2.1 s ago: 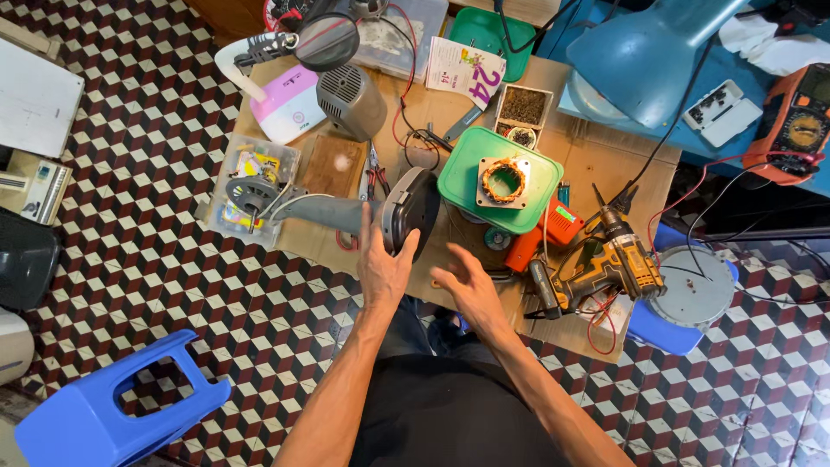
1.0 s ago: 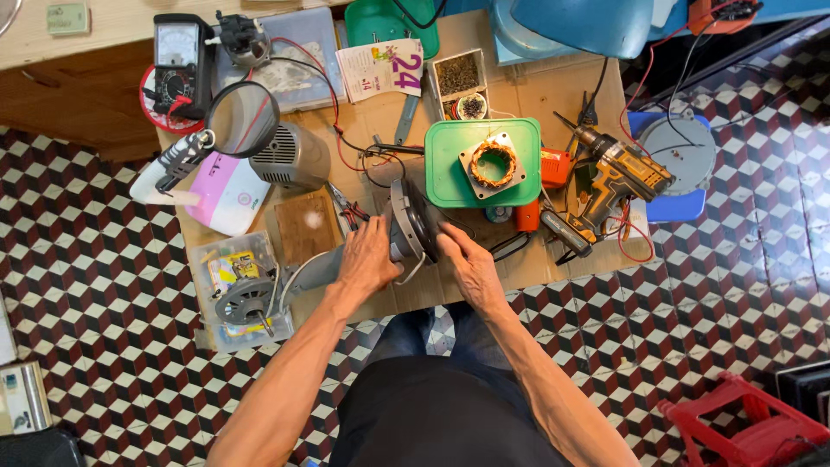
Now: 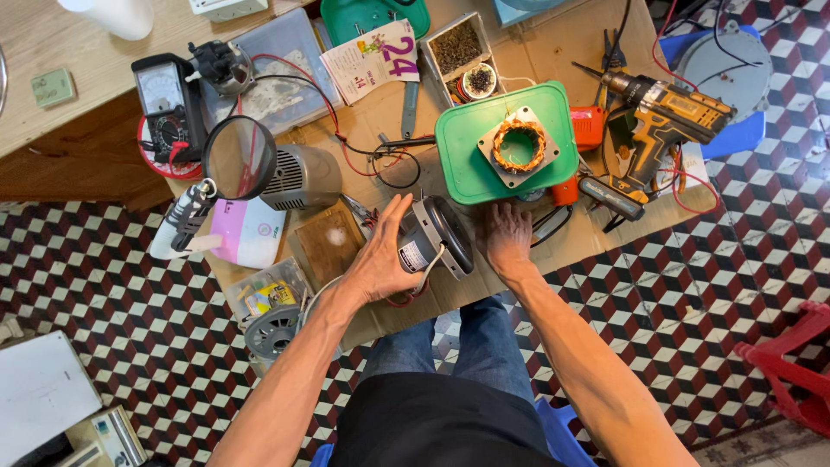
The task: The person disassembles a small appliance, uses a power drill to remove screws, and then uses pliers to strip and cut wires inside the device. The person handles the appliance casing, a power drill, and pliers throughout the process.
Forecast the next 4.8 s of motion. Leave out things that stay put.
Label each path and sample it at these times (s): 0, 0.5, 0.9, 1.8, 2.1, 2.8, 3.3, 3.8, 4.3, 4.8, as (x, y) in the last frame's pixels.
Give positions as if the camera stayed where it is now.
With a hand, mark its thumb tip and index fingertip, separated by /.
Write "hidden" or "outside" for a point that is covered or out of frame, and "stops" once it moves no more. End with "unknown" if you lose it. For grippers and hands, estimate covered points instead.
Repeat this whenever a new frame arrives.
black oval plastic cover: (451, 232) (431, 216) (421, 226) (404, 232) (401, 235) (424, 239) (426, 227) (425, 234) (422, 238) (414, 234)
thin metal prying tool: hidden (470, 214) (470, 214) (470, 214) (470, 214) (470, 214) (479, 219) (447, 244) (443, 248) (434, 247)
left hand: (425, 270)/(404, 194) (409, 262)/(402, 182) (420, 270)/(405, 187) (401, 262)/(399, 192) (415, 239)/(401, 195) (419, 239)/(402, 195) (417, 228)/(403, 188) stops
right hand: (480, 228)/(493, 207) (463, 240)/(466, 226) (436, 248)/(444, 228) (425, 248)/(433, 248) (424, 248)/(430, 245) (493, 240)/(493, 230) (481, 232)/(484, 218) (473, 260)/(458, 242) (470, 262)/(456, 246) (444, 256)/(441, 239)

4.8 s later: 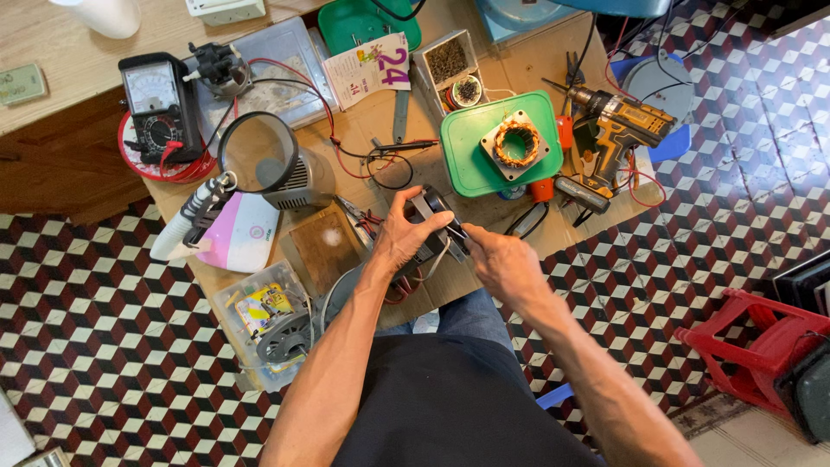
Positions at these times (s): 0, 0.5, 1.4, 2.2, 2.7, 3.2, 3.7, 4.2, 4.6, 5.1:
grey fan stand housing with wired switch box: (420, 243) (423, 239) (405, 266) (385, 240) (391, 238) (379, 247) (390, 227) (388, 250) (359, 284) (361, 293)
black oval plastic cover: (447, 219) (457, 216) (510, 249) (569, 253) (583, 112) outside outside hidden hidden hidden
thin metal prying tool: (459, 235) (466, 234) (530, 255) (603, 276) (604, 136) (706, 68) (745, 3) (445, 231) (421, 208) (431, 195)
left hand: (448, 219)/(418, 189) (452, 216)/(417, 189) (399, 311)/(388, 259) (376, 287)/(361, 238) (386, 279)/(366, 231) (376, 252)/(354, 222) (391, 260)/(356, 222) (395, 299)/(359, 240) (373, 335)/(319, 265) (384, 344)/(325, 276)
right hand: (469, 243)/(462, 229) (468, 244)/(476, 224) (538, 278)/(544, 268) (591, 298)/(578, 307) (596, 149)/(583, 156) (701, 75)/(690, 90) outside/(734, 8) (473, 250)/(480, 262) (438, 234)/(430, 215) (393, 334)/(378, 322)

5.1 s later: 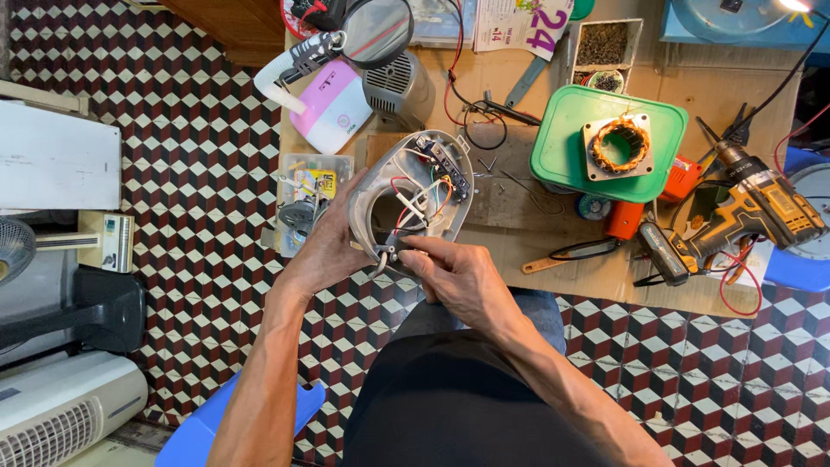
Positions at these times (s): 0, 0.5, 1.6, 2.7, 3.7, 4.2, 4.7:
grey fan stand housing with wired switch box: (402, 205) (408, 202) (416, 207) (419, 195) (427, 205) (433, 214) (436, 212)
left hand: (397, 265)/(380, 172) (398, 268)/(380, 177) (407, 269)/(388, 181) (414, 261)/(374, 245) (415, 273)/(391, 252) (424, 279)/(402, 256) (432, 278)/(399, 256)
right hand: (409, 256)/(402, 242) (412, 264)/(402, 248) (442, 257)/(439, 252) (482, 166)/(455, 190) (491, 182)/(466, 205) (499, 188)/(470, 204) (497, 194)/(480, 206)

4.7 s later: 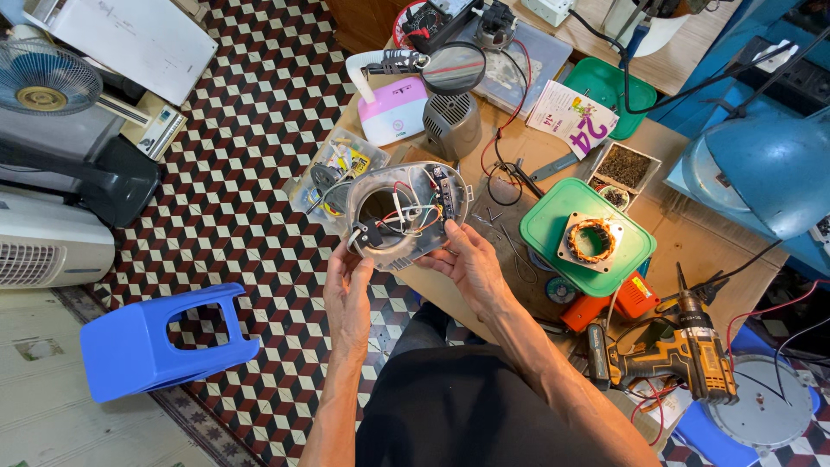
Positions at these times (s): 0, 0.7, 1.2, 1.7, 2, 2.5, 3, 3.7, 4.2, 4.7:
grey fan stand housing with wired switch box: (399, 213) (418, 200) (418, 200) (421, 197) (421, 197) (420, 199) (420, 201) (423, 199) (422, 199) (403, 195)
left hand: (367, 258)/(354, 233) (431, 219)/(424, 208) (424, 222)/(418, 212) (442, 214)/(434, 211) (430, 209)/(423, 212) (429, 214)/(434, 203) (429, 213)/(423, 204) (415, 216)/(422, 193) (422, 195)/(411, 186) (415, 193)/(403, 191)
right hand: (453, 224)/(438, 228) (451, 224)/(437, 227) (454, 224)/(445, 234) (453, 221)/(441, 227) (452, 222)/(442, 229) (452, 222)/(441, 229) (453, 221)/(444, 231) (452, 222)/(440, 230) (443, 222)/(432, 231) (433, 214)/(422, 224)

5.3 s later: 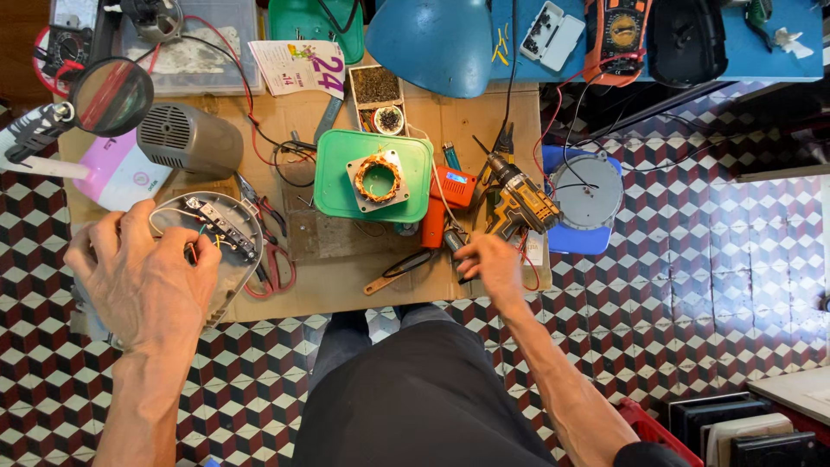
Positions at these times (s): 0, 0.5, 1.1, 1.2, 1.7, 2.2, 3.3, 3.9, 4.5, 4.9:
grey fan stand housing with wired switch box: (197, 257) (205, 242) (217, 225) (218, 222) (218, 224) (216, 221) (216, 221) (224, 224) (213, 237) (210, 241)
orange-handled cutting pliers: hidden hidden hidden hidden hidden hidden (504, 153) (557, 145) (287, 256) (270, 250)
left hand: (201, 239)/(185, 250) (206, 234)/(193, 245) (218, 223)/(207, 227) (217, 224)/(205, 227) (215, 222)/(203, 223) (209, 220)/(198, 223) (212, 214)/(201, 217) (214, 212)/(199, 211) (203, 229)/(193, 218) (204, 229)/(194, 224)
right hand: (476, 236)/(465, 245) (526, 168)/(520, 163) (504, 180)/(513, 188) (503, 179)/(515, 184) (488, 166)/(493, 167) (493, 176)/(503, 180) (507, 155)/(507, 158) (599, 134)/(590, 139) (279, 257)/(264, 268) (257, 239)/(267, 264)

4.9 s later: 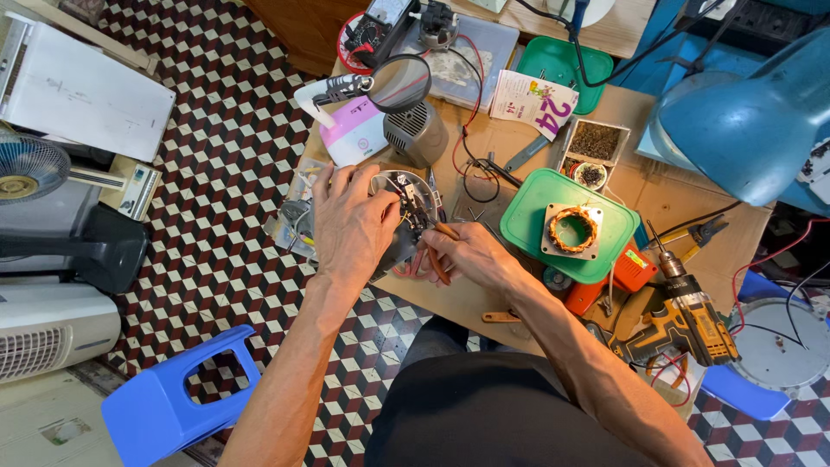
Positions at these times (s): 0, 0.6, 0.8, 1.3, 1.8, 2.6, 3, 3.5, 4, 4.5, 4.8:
orange-handled cutting pliers: (432, 244) (427, 234) (426, 233) (428, 231) (426, 222) (418, 214) (448, 239) (435, 247) (430, 255) (413, 253) (410, 251)
left hand: (396, 206)/(391, 200) (395, 204)/(389, 198) (396, 204)/(390, 198) (394, 204)/(388, 198) (393, 208)/(386, 198) (387, 204)/(379, 197) (401, 229)/(382, 201) (393, 219)/(380, 207) (385, 212)/(376, 209) stops
right hand: (428, 231)/(423, 255) (423, 232)/(425, 261) (420, 229)/(429, 265) (417, 226)/(432, 260) (415, 226)/(434, 257) (407, 219)/(437, 243) (438, 237)/(455, 268) (434, 258)/(435, 269) (427, 243)/(413, 251) (411, 238)/(402, 265) (408, 234)/(397, 259)

